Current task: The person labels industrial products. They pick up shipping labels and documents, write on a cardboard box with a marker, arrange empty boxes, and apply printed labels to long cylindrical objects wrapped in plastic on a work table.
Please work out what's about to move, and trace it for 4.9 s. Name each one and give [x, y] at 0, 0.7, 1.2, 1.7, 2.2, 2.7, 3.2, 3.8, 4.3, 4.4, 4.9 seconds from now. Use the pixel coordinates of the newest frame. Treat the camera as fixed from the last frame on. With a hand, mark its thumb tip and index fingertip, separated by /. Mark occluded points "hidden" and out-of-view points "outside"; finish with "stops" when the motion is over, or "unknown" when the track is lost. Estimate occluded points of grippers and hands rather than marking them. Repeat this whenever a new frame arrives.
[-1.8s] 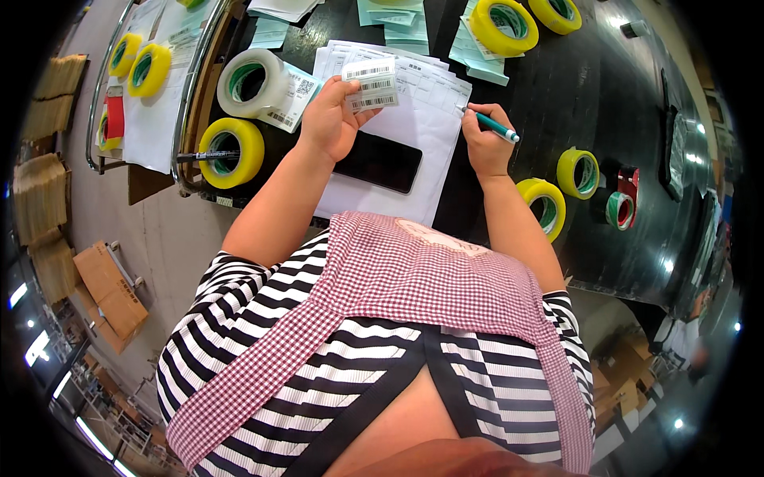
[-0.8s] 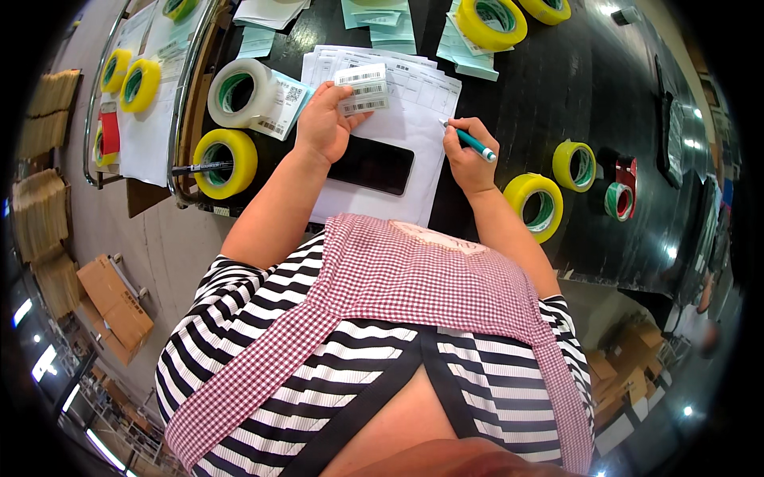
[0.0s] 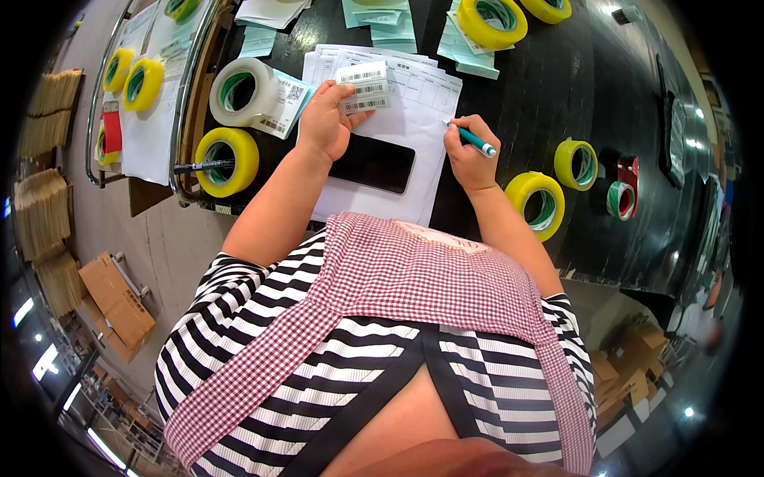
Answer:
strip of barcode labels: [364, 87] [363, 87] [402, 124] [400, 164] [366, 177] [369, 175] [406, 172] [227, 84] [181, 102] [174, 116] [177, 130]
teal pen: [470, 138] [488, 137] [470, 146] [469, 166] stops
white printed form sheet: [388, 131] [388, 131] [388, 131] [388, 131] [378, 124] [385, 126] [197, 121] [190, 112] [153, 130] [150, 130] [142, 140]
black smartphone: [369, 162] [369, 162] [369, 162] [369, 162] [357, 148] [352, 164] [380, 171] [388, 176] stops
yellow tape roll: [142, 85] [142, 85] [142, 85] [142, 85] [142, 85] [142, 85] [142, 85] [139, 86] [123, 95] [112, 103] [148, 112]
left hand: [348, 85]/[352, 81] [348, 85]/[351, 80] [383, 130]/[382, 131] [328, 98]/[328, 85] [348, 105]/[334, 83] [343, 105]/[333, 93] [170, 96]/[161, 91] [154, 91]/[149, 82] [126, 115]/[121, 108] [118, 123]/[112, 115] [153, 141]/[146, 125]
right hand: [450, 127]/[454, 127] [468, 127]/[472, 122] [462, 172]/[463, 147] [413, 173]/[407, 162] [387, 181]/[394, 175] [383, 181]/[385, 173] [417, 180]/[414, 167] [234, 88]/[235, 85] [183, 103]/[190, 99] [175, 108]/[182, 103] [184, 129]/[183, 121]

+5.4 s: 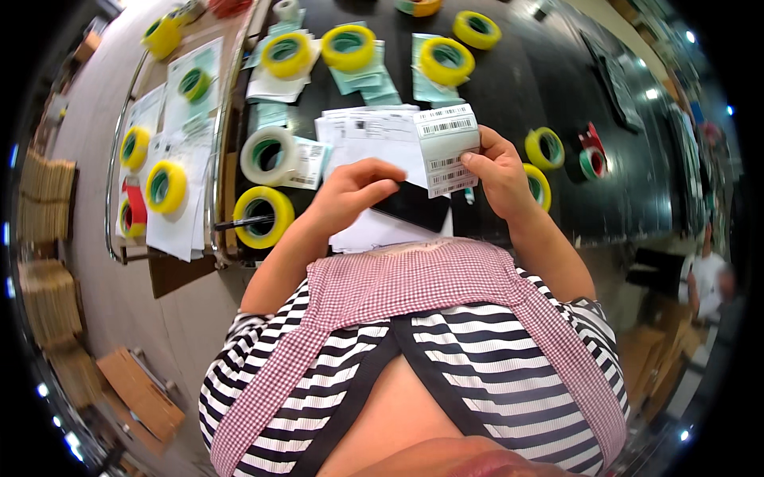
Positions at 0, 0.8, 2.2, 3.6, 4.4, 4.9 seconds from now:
strip of barcode labels: [448, 149] [623, 277] [657, 290] [683, 240] [687, 207] [688, 207]
single barcode sticker: hidden hidden hidden [698, 260] [700, 180] [684, 164]
left hand: [388, 184]/[395, 176] [615, 272]/[613, 261] [662, 287]/[661, 284] [686, 236]/[684, 237] [690, 202]/[688, 198] [690, 200]/[688, 198]
right hand: [466, 160]/[450, 140] [616, 285]/[617, 270] [662, 297]/[664, 292] [698, 258]/[699, 257] [700, 183]/[701, 176] [685, 167]/[685, 154]

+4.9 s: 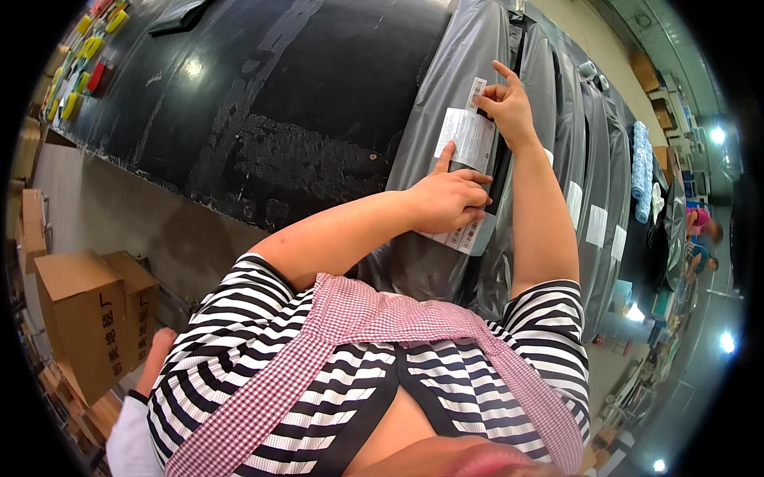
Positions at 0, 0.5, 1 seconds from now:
right hand: [477, 99]/[493, 67] [476, 99]/[493, 65] [471, 89]/[503, 54]

